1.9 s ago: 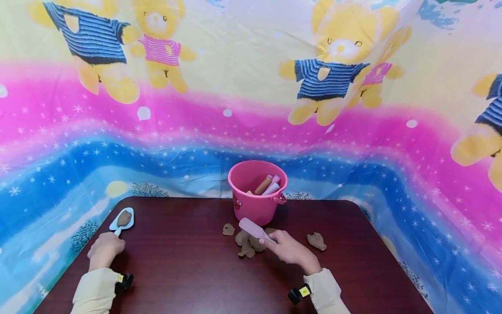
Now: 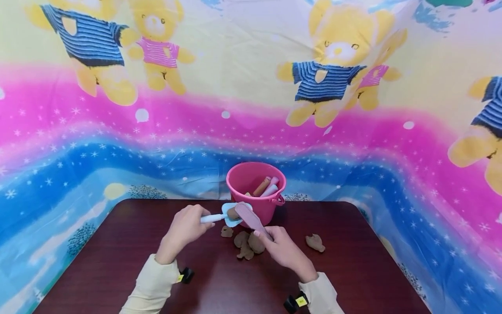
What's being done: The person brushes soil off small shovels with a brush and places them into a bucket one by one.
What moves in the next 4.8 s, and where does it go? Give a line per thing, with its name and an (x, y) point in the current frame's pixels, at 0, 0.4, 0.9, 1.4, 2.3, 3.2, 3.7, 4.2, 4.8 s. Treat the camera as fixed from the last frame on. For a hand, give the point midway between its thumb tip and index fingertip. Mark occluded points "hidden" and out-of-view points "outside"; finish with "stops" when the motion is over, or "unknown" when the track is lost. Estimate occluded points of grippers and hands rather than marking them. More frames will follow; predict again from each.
light blue toy shovel: (224, 216) (239, 216) (239, 217) (236, 216) (225, 217) (224, 218) (220, 216) (228, 219) (233, 220)
mauve cleaning brush: (252, 220) (244, 223) (239, 226) (244, 223) (246, 223) (247, 221) (258, 216) (251, 218) (244, 224)
brown lump of soil: (234, 213) (249, 212) (249, 214) (250, 213) (251, 211) (253, 210) (261, 217) (269, 224) (269, 224)
left hand: (214, 224) (224, 225) (225, 226) (223, 225) (216, 222) (216, 225) (209, 223) (219, 226) (222, 225)
right hand: (259, 241) (248, 241) (243, 244) (248, 243) (251, 243) (252, 241) (262, 236) (254, 239) (246, 242)

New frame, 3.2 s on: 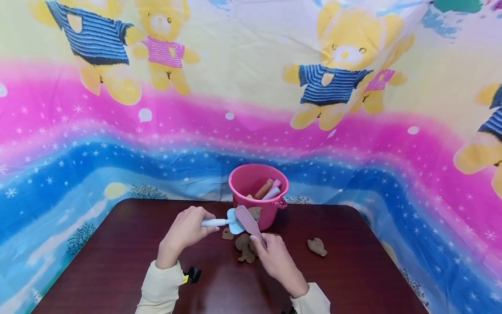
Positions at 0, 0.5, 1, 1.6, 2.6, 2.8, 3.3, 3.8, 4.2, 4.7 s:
light blue toy shovel: (229, 221) (224, 219) (232, 222) (237, 223) (230, 219) (228, 218) (230, 217) (237, 220) (241, 221) (236, 219)
mauve cleaning brush: (250, 224) (261, 219) (254, 221) (247, 227) (263, 217) (266, 215) (266, 214) (254, 219) (249, 223) (256, 220)
brown lump of soil: (256, 213) (264, 220) (272, 227) stops
right hand: (255, 244) (265, 240) (257, 242) (249, 245) (269, 237) (271, 235) (269, 235) (256, 238) (254, 244) (258, 239)

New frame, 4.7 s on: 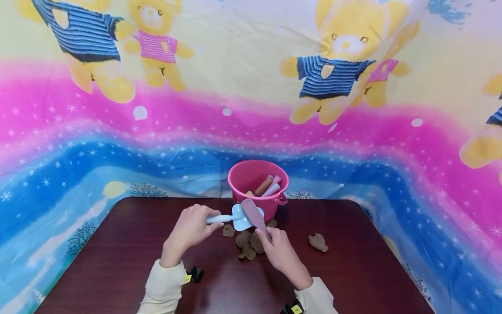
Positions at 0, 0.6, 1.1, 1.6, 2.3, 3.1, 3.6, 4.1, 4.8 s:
light blue toy shovel: (235, 217) (230, 215) (227, 211) (232, 201) (242, 210) (244, 215) (243, 215) (240, 213) (235, 211)
mauve cleaning brush: (256, 218) (265, 213) (274, 207) (275, 206) (271, 207) (252, 217) (255, 215) (260, 212) (273, 207)
left hand: (224, 222) (219, 221) (216, 221) (220, 219) (234, 224) (238, 228) (239, 227) (235, 224) (229, 222)
right hand: (258, 237) (269, 233) (279, 229) (280, 227) (274, 229) (256, 241) (256, 234) (264, 235) (277, 229)

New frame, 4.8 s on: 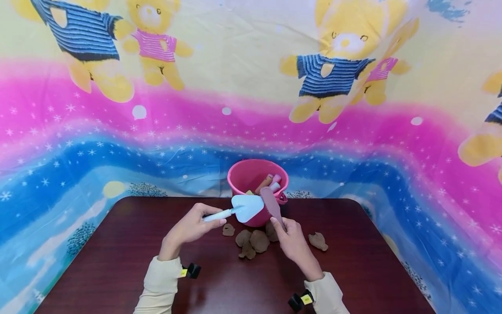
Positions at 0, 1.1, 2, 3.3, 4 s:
mauve cleaning brush: (273, 206) (249, 217) (261, 211) (260, 211) (254, 216)
right hand: (277, 228) (255, 241) (267, 233) (265, 235) (261, 238)

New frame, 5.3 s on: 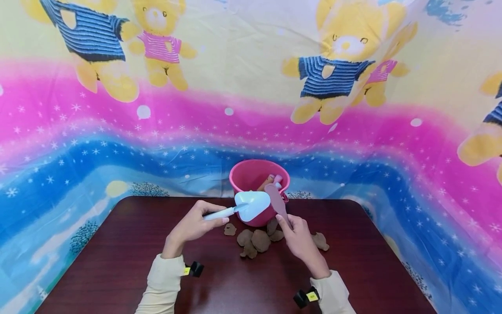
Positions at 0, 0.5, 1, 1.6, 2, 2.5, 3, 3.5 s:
light blue toy shovel: (238, 208) (237, 202) (238, 190) (245, 178) (247, 177) (247, 180) (248, 184) hidden
mauve cleaning brush: (278, 203) (275, 207) (259, 224) (250, 244) (243, 257) (240, 268) (241, 270) hidden
left hand: (232, 218) (230, 213) (234, 201) (240, 186) (242, 183) (244, 181) (246, 181) unknown
right hand: (283, 225) (279, 228) (271, 244) (261, 259) (257, 269) (255, 277) (253, 279) unknown

